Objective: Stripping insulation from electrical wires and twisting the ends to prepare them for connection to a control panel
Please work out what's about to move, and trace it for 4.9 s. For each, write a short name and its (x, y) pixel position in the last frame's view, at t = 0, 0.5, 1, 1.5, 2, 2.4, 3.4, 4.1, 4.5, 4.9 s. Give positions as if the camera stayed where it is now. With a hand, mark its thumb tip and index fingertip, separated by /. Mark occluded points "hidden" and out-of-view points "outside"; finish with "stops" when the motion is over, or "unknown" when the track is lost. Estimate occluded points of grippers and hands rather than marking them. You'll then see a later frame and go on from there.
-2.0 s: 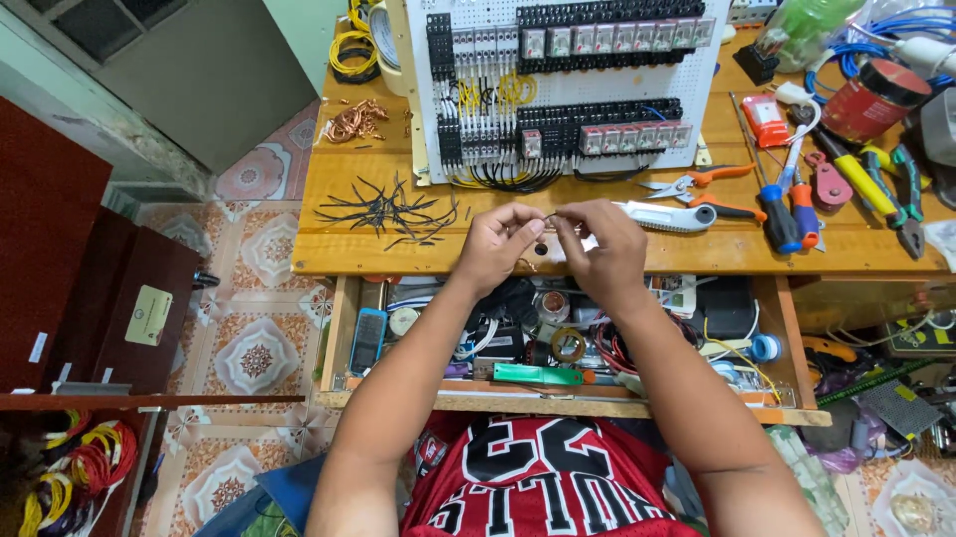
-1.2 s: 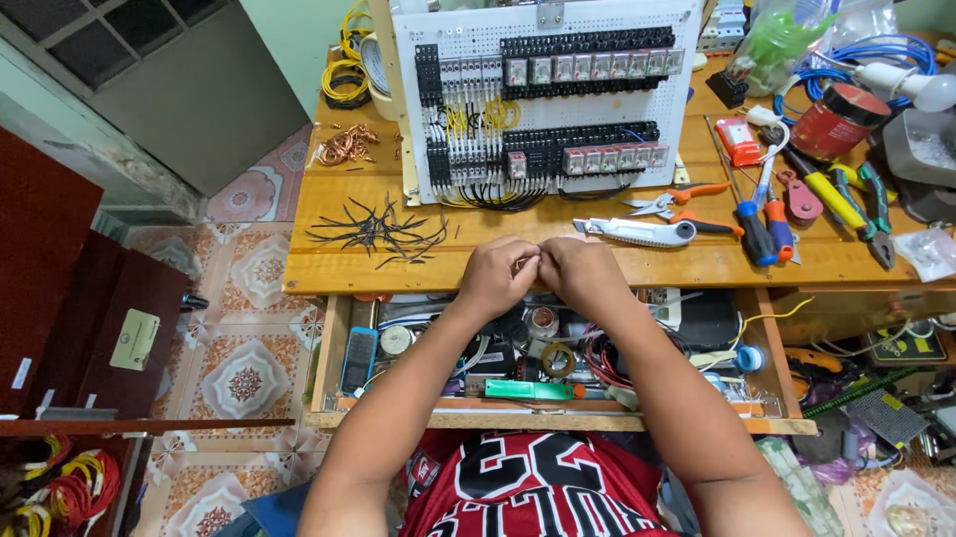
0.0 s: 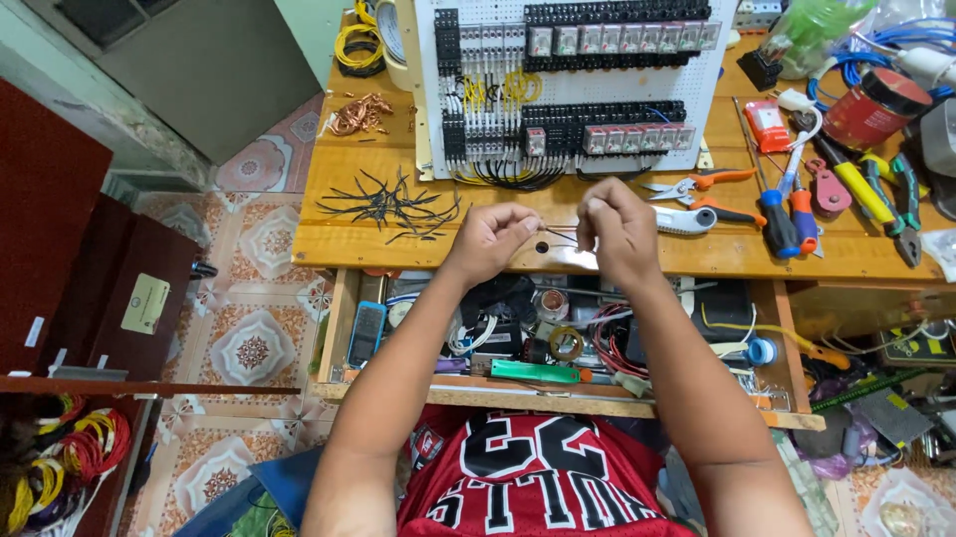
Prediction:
thin black wire with copper core: (556, 233) (537, 260) (573, 246) (524, 210) (542, 220) (542, 251) (534, 246) (536, 257) (538, 251) (553, 239)
left hand: (535, 222)/(545, 225) (537, 276)/(534, 270) (529, 255)/(531, 248) (517, 202)/(513, 206) (537, 211)/(547, 202) (545, 225)/(550, 225) (541, 229)/(534, 223) (548, 249)/(537, 240) (546, 246)/(532, 234) (549, 224)/(534, 219)
right hand: (589, 202)/(577, 217) (432, 188)/(428, 189) (503, 205)/(497, 219) (529, 230)/(528, 226) (533, 238)/(539, 230) (546, 238)/(546, 209) (540, 241)/(540, 210) (539, 247)/(535, 215) (544, 246)/(533, 222) (555, 225)/(548, 206)

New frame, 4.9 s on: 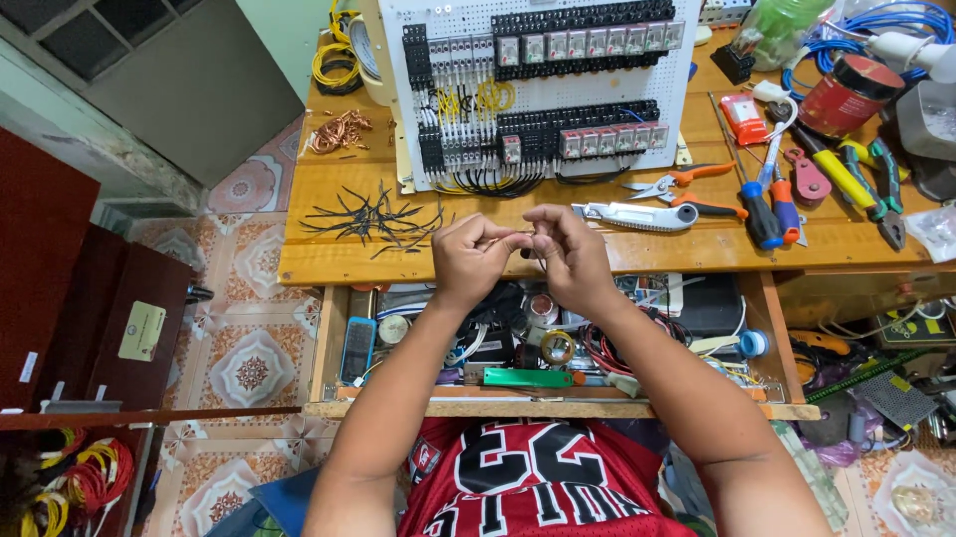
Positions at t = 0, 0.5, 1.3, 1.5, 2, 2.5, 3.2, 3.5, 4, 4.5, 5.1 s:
thin black wire with copper core: (535, 248) (517, 247) (524, 226) (526, 227) (528, 240) (532, 262) (528, 249) (524, 246) (519, 229) (532, 220) (529, 220)
left hand: (529, 234)/(514, 230) (513, 222)/(512, 220) (512, 219)/(520, 216) (516, 223)/(522, 221) (526, 234)/(522, 230) (540, 250)/(532, 251) (528, 223)/(518, 229) (525, 218)/(515, 225) (510, 208)/(507, 213) (515, 217)/(519, 217) (523, 223)/(524, 217)
right hand: (536, 234)/(527, 215) (522, 249)/(524, 205) (531, 234)/(530, 197) (539, 226)/(530, 206) (531, 241)/(526, 207) (533, 259)/(526, 214) (536, 237)/(533, 214) (529, 236)/(525, 217) (518, 245)/(535, 196) (551, 218)/(551, 207) (526, 224)/(532, 214)

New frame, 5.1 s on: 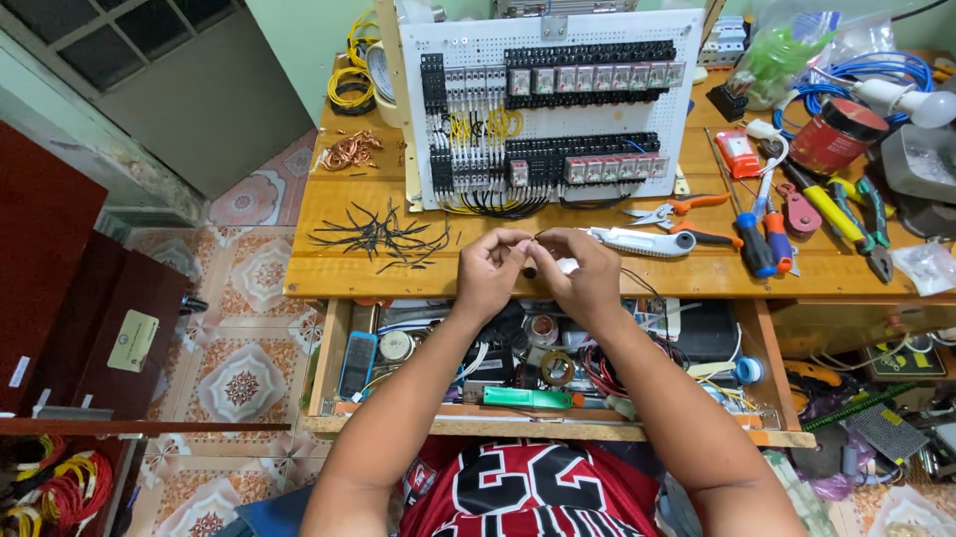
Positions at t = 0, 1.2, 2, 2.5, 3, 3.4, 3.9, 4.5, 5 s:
thin black wire with copper core: (533, 240) (544, 249) (530, 258) (505, 255) (525, 256) (536, 266) (532, 262) (533, 269) (530, 261)
left hand: (527, 243)/(529, 237) (552, 262)/(539, 248) (504, 223)/(508, 234) (503, 245)/(487, 258) (520, 245)/(521, 244) (533, 258)/(535, 254) (529, 262)/(534, 256) (534, 266)/(503, 288) (535, 254)/(506, 286)
right hand: (532, 244)/(538, 235) (552, 245)/(552, 246) (556, 208)/(550, 215) (418, 217)/(423, 218) (525, 227)/(500, 223) (541, 262)/(532, 258) (533, 259)/(535, 258) (547, 246)/(546, 260) (546, 228)/(539, 247)

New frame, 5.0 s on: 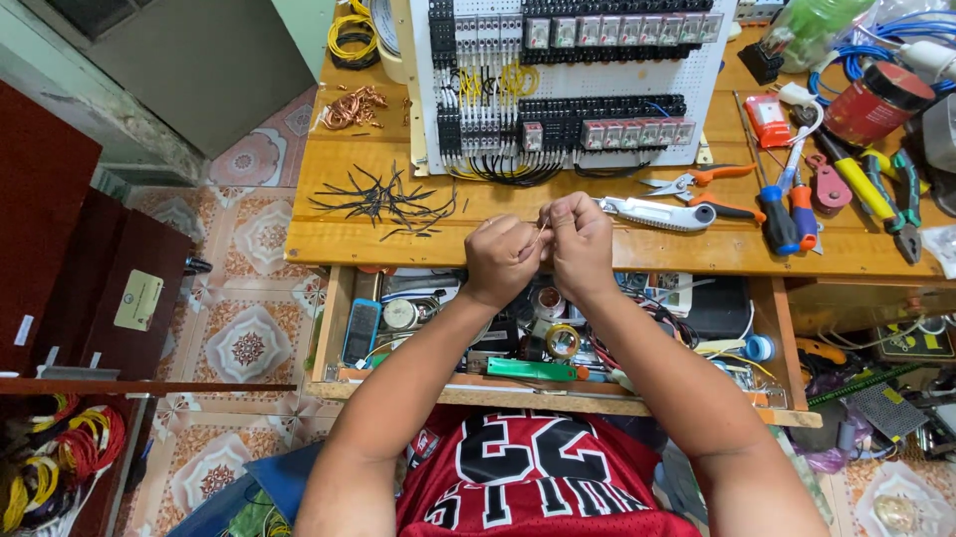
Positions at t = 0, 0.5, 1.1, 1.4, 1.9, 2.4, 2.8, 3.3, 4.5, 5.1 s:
thin black wire with copper core: (542, 233) (551, 232) (532, 257) (526, 238) (528, 257) (529, 259) (528, 242) (531, 243) (550, 214) (536, 236)
left hand: (549, 226)/(517, 258) (561, 227)/(521, 251) (517, 224)/(508, 235) (526, 204)/(523, 215) (548, 222)/(539, 240) (547, 226)/(540, 232) (539, 210)/(536, 214) (533, 201)/(528, 208) (551, 223)/(552, 212) (549, 243)/(545, 230)
right hand: (561, 197)/(552, 217) (584, 171)/(579, 187) (424, 198)/(415, 178) (517, 183)/(516, 165) (544, 244)/(551, 241) (543, 242)/(550, 254) (543, 227)/(544, 239) (539, 243)/(542, 251) (560, 223)/(559, 205) (546, 227)/(553, 247)

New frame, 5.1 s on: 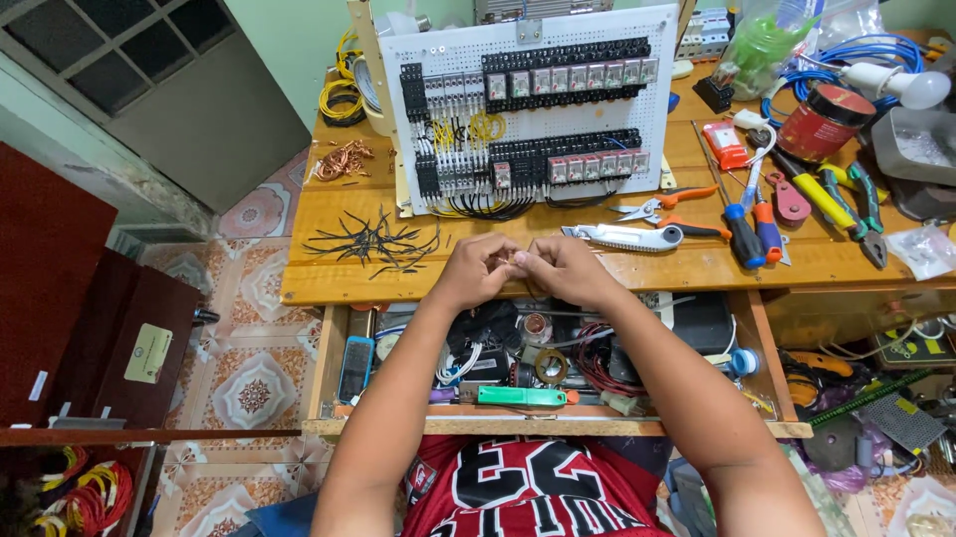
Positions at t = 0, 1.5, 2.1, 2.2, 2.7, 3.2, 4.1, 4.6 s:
thin black wire with copper core: (512, 263) (491, 282) (481, 275) (490, 288) (489, 276) (488, 262) (517, 252) (518, 250)
left hand: (525, 268)/(521, 256) (506, 224)/(499, 226) (491, 213)/(488, 216) (506, 234)/(500, 225) (518, 240)/(507, 227) (500, 233)/(496, 225) (514, 248)/(510, 249) (509, 242)/(511, 241)
right hand: (521, 253)/(529, 272) (504, 284)/(507, 301) (480, 296)/(477, 292) (458, 263)/(452, 255) (385, 249)/(380, 237) (499, 275)/(489, 238) (525, 255)/(525, 246) (526, 254)/(518, 253)

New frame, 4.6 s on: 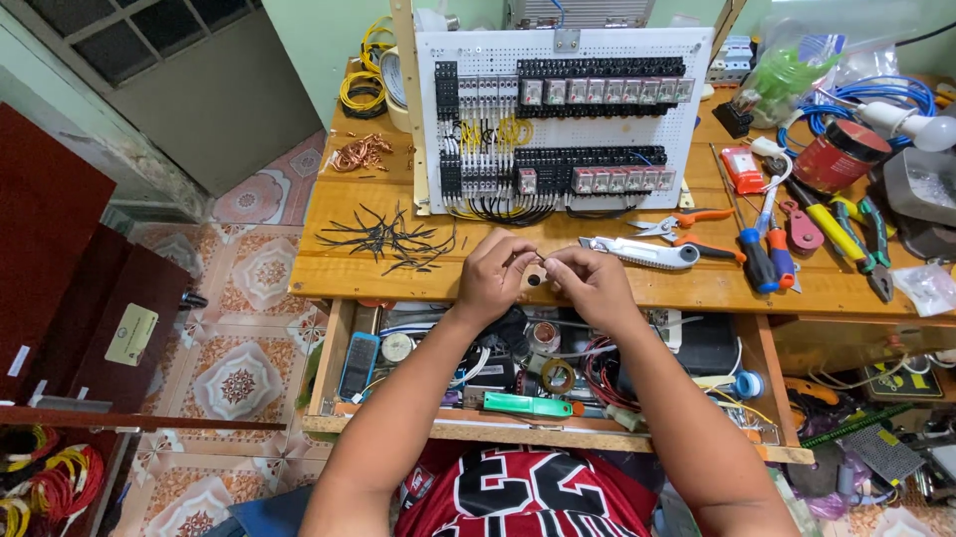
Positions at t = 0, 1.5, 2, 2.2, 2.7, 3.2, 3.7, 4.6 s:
thin black wire with copper core: (541, 258) (535, 284) (526, 273) (527, 276) (526, 274) (520, 243) (552, 246) (546, 255)
left hand: (534, 249)/(536, 248) (528, 265)/(533, 264) (505, 230)/(508, 226) (507, 230)/(511, 232) (508, 229)/(510, 238) (503, 232)/(508, 232) (533, 255)/(543, 250) (543, 261)/(552, 256)
right hand: (547, 263)/(540, 261) (540, 272)/(542, 258) (564, 224)/(573, 211) (493, 206)/(491, 199) (447, 199)/(447, 187) (535, 268)/(531, 252) (572, 238)/(565, 234) (549, 257)/(548, 250)

